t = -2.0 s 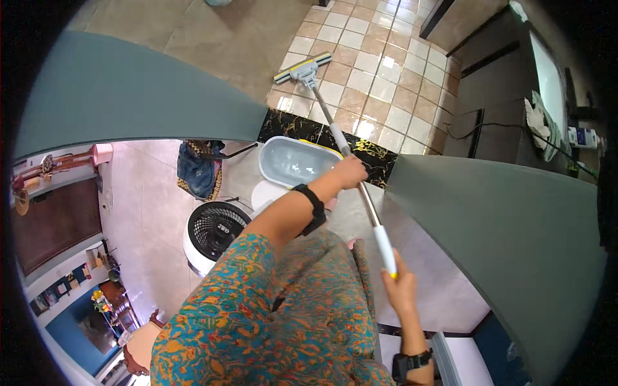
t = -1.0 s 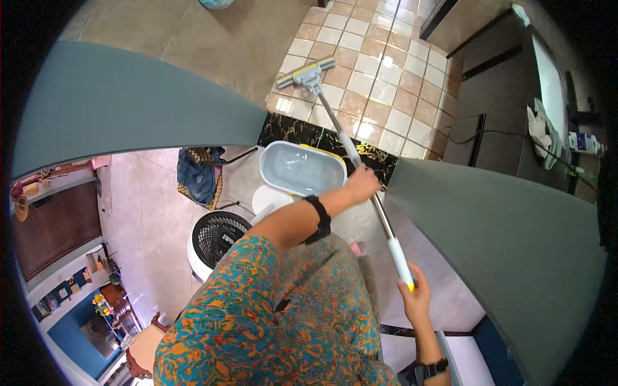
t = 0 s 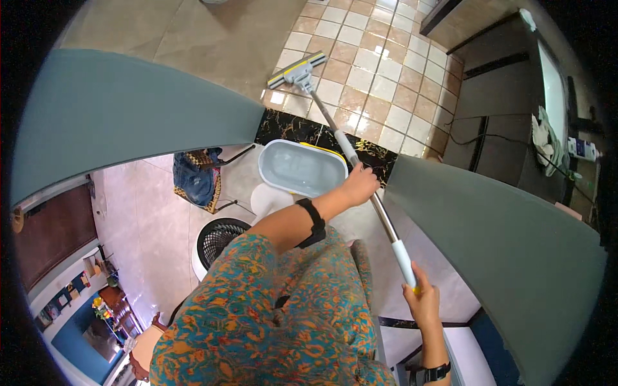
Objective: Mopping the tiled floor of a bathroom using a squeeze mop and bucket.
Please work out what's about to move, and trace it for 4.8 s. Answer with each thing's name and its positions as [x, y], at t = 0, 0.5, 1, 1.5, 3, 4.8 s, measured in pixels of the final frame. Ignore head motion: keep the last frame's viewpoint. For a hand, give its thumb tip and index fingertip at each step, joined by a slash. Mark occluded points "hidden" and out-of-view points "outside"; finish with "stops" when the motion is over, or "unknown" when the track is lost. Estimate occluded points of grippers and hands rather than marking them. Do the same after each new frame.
sponge squeeze mop with metal handle: [348, 148] [370, 201] [405, 241] [391, 188] outside [413, 43]
left hand: [370, 189]/[369, 189] [391, 242]/[393, 242] [412, 282]/[412, 282] [393, 227]/[392, 226] [382, 66]/[384, 47] [393, 104]/[396, 110]
right hand: [405, 288]/[415, 264] [418, 334]/[427, 316] [419, 366]/[430, 355] [394, 316]/[405, 305] [418, 34]/[422, 42] [443, 148]/[457, 145]

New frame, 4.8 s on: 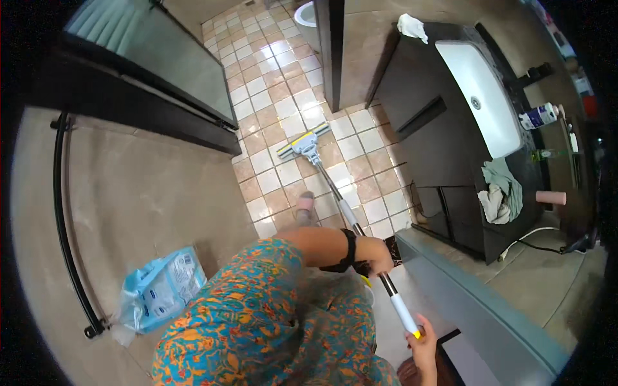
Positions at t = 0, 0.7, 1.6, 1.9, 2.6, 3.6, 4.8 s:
sponge squeeze mop with metal handle: [349, 213] [286, 63] [311, 134] [329, 168] [260, 87] [291, 92] [270, 24]
left hand: [368, 276]/[372, 273] [289, 113]/[292, 99] [341, 182]/[352, 171] [358, 217]/[363, 215] [280, 126]/[283, 126] [313, 142]/[318, 139] [279, 61]/[285, 52]
right hand: [406, 335]/[417, 315] [324, 122]/[329, 113] [378, 243]/[377, 205] [423, 280]/[418, 248] [292, 152]/[301, 134] [345, 170]/[352, 148] [298, 56]/[305, 50]

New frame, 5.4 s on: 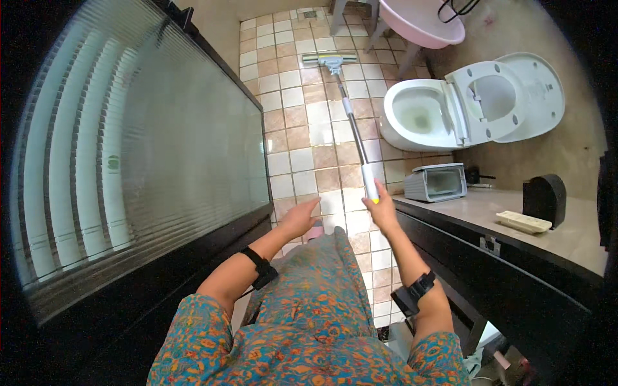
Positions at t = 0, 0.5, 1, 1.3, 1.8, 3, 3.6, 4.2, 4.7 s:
sponge squeeze mop with metal handle: [349, 108] [361, 201] [362, 231] [336, 182] [294, 80] [358, 182] [349, 118] [310, 23] [305, 16]
left hand: [316, 220]/[318, 200] [368, 246]/[385, 235] [369, 276]/[373, 272] [346, 229]/[349, 225] [306, 136]/[310, 118] [366, 238]/[369, 232] [358, 170]/[360, 165] [311, 96]/[314, 81] [308, 90]/[307, 71]
right hand: [363, 200]/[375, 181] [388, 325]/[398, 299] [406, 344]/[413, 325] [385, 299]/[392, 278] [330, 171]/[336, 153] [404, 315]/[413, 296] [401, 231]/[408, 215] [356, 74]/[358, 70] [341, 62]/[347, 58]

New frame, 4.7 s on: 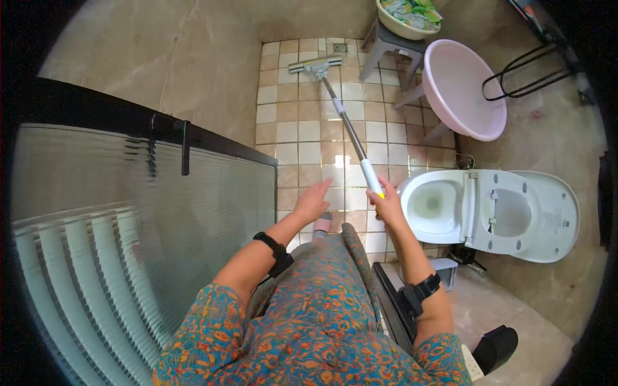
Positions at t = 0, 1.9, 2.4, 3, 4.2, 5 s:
sponge squeeze mop with metal handle: [340, 108] [340, 49] [343, 64] [371, 119] [353, 30] [332, 15]
left hand: [328, 203]/[330, 179] [357, 117]/[363, 93] [363, 116]/[367, 109] [406, 179]/[405, 174] [389, 58]/[384, 55] [361, 32]/[360, 32]
right hand: [369, 193]/[376, 180] [383, 120]/[386, 113] [382, 147]/[387, 131] [456, 222]/[453, 198] [461, 46]/[450, 33] outside

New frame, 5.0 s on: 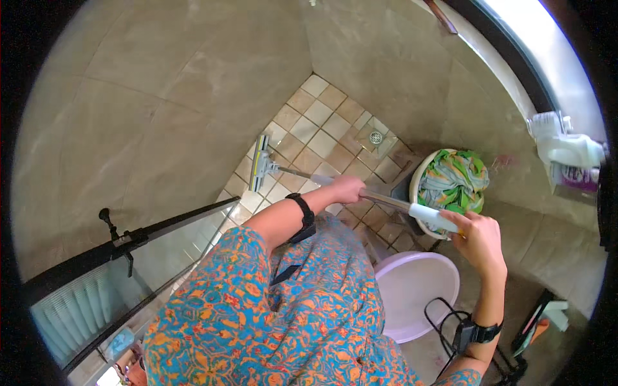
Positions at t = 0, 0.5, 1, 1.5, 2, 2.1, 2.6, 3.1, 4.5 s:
sponge squeeze mop with metal handle: [326, 181] [394, 156] [370, 106] [400, 153] [426, 173] [415, 167] [379, 156] [411, 191] [253, 183]
left hand: [356, 199]/[359, 196] [432, 194]/[429, 189] [394, 137]/[395, 135] [421, 192]/[418, 189] [453, 221]/[450, 213] [444, 212]/[441, 206] [400, 195]/[399, 193] [442, 234]/[440, 226] [294, 139]/[289, 143]
right hand: [456, 237]/[448, 215] [532, 251]/[531, 217] [487, 182]/[484, 155] [496, 266]/[501, 241] [534, 303]/[541, 276] [528, 294]/[535, 267] [477, 271]/[483, 251] [517, 312]/[524, 293] [274, 34]/[267, 32]

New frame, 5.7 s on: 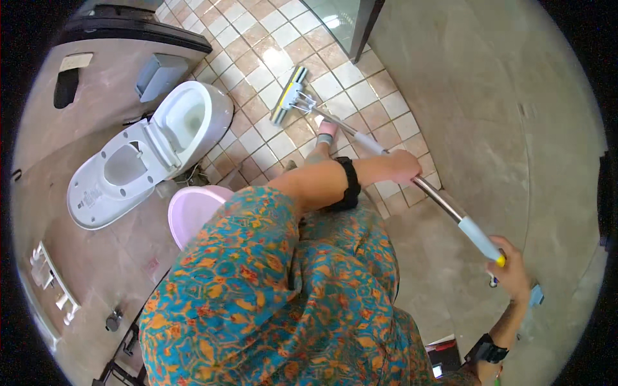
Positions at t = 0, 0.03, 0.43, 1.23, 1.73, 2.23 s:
sponge squeeze mop with metal handle: [371, 145] [368, 144] [342, 123] [274, 69] [355, 106] [297, 138]
left hand: [411, 185]/[407, 175] [409, 187]/[406, 177] [377, 168]/[379, 160] [312, 93]/[313, 92] [418, 125]/[411, 119] [353, 129]/[348, 126]
right hand: [493, 262]/[497, 240] [487, 265]/[490, 243] [455, 244]/[462, 219] [374, 141]/[375, 115] [525, 162]/[518, 134] [438, 117]/[425, 99]

